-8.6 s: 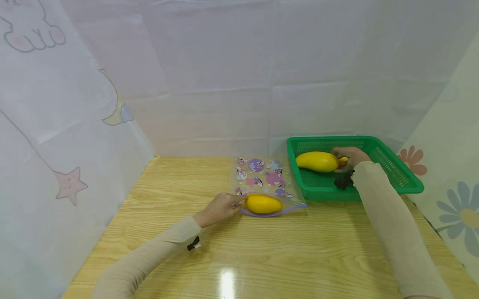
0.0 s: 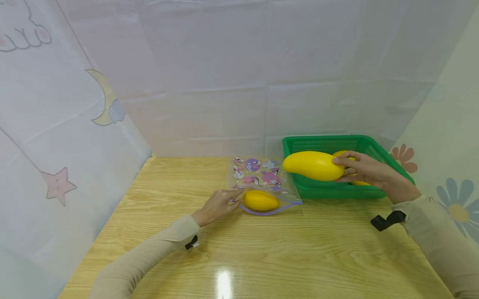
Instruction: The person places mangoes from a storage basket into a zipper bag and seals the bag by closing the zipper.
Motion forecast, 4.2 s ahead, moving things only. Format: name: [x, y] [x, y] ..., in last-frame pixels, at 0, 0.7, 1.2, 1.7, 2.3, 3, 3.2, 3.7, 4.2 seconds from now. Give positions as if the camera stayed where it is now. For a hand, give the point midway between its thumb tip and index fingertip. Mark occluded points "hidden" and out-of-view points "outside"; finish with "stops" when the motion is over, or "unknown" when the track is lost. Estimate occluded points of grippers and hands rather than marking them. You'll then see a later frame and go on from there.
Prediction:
large yellow mango: [314, 165] [305, 174] [301, 180] [295, 187] [288, 195] [279, 206] [277, 208] [273, 211] [270, 213]
right hand: [341, 162] [333, 172] [328, 179] [321, 185] [313, 192] [305, 203] [303, 205] [298, 209] [295, 211]

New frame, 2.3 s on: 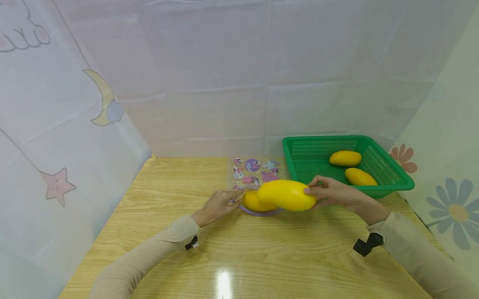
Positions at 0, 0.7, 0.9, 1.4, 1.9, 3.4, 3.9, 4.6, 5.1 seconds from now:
large yellow mango: [287, 195] [279, 206] [277, 209] [273, 212] [270, 214] [266, 206] stops
small yellow mango: [259, 201] [259, 201] [259, 201] [259, 201] [259, 201] [261, 190] stops
right hand: [313, 193] [305, 203] [302, 206] [298, 209] [295, 211] [289, 206] [288, 206] [284, 206] [283, 207]

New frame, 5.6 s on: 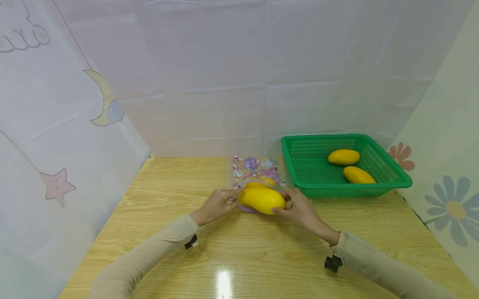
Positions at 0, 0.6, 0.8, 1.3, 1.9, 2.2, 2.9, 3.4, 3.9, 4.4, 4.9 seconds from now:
right hand: [281, 205] [282, 204] [281, 204] [280, 198] [275, 197] [275, 196] [276, 197] [278, 191] [282, 188] [288, 183] [296, 176]

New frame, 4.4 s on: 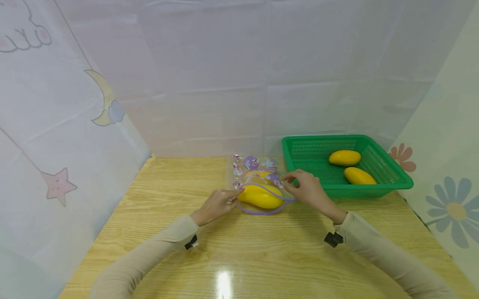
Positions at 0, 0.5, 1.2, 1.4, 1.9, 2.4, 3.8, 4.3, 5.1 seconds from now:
right hand: [288, 183] [296, 177] [309, 168] [312, 167] [318, 165] [323, 163] [347, 152] unknown

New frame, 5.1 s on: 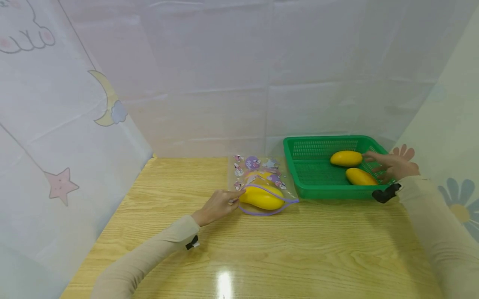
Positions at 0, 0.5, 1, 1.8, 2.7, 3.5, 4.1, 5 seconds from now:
small yellow mango: [362, 178] hidden hidden [360, 178] [350, 177] [345, 173] [346, 168] [343, 163]

